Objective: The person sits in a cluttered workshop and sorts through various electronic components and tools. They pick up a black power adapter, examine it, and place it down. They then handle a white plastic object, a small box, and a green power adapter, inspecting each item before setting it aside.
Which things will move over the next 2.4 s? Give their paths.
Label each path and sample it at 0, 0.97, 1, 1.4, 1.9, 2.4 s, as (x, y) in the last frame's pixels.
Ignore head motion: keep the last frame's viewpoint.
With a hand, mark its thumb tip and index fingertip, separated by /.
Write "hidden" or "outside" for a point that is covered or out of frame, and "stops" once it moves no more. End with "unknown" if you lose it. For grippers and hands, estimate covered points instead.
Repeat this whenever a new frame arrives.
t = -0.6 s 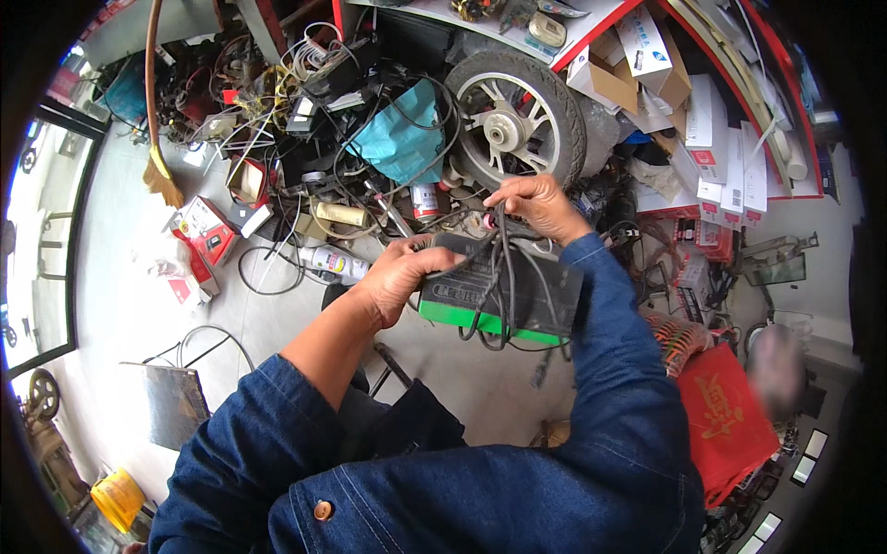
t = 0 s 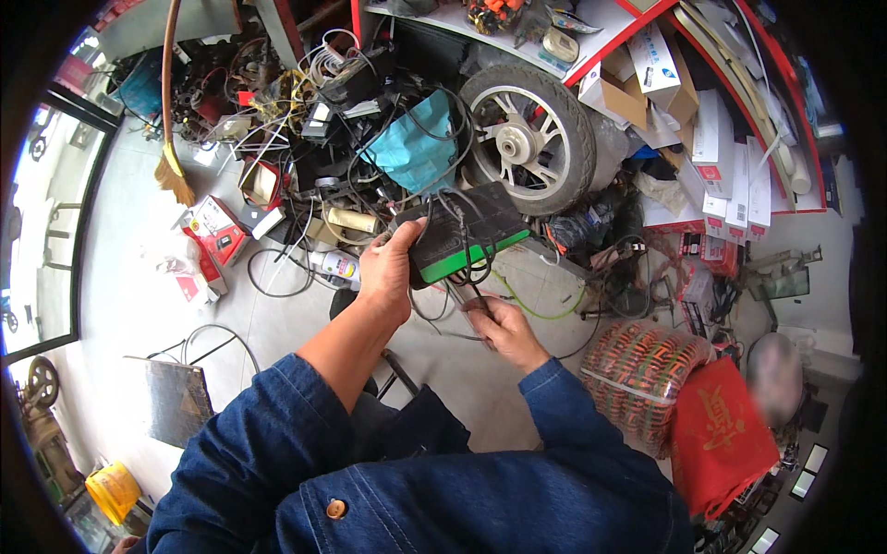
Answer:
black and green power adapter with cord: (462, 233) (525, 295) (523, 290) (489, 237) (476, 166) (441, 100)
left hand: (426, 221)/(420, 226) (469, 248)/(483, 255) (471, 248)/(485, 255) (447, 224)/(433, 223) (482, 300)/(455, 277) (480, 371)/(468, 339)
right hand: (472, 313)/(464, 312) (519, 250)/(509, 238) (521, 253)/(512, 240) (513, 260)/(478, 243) (475, 173)/(486, 172) (427, 189)/(449, 169)

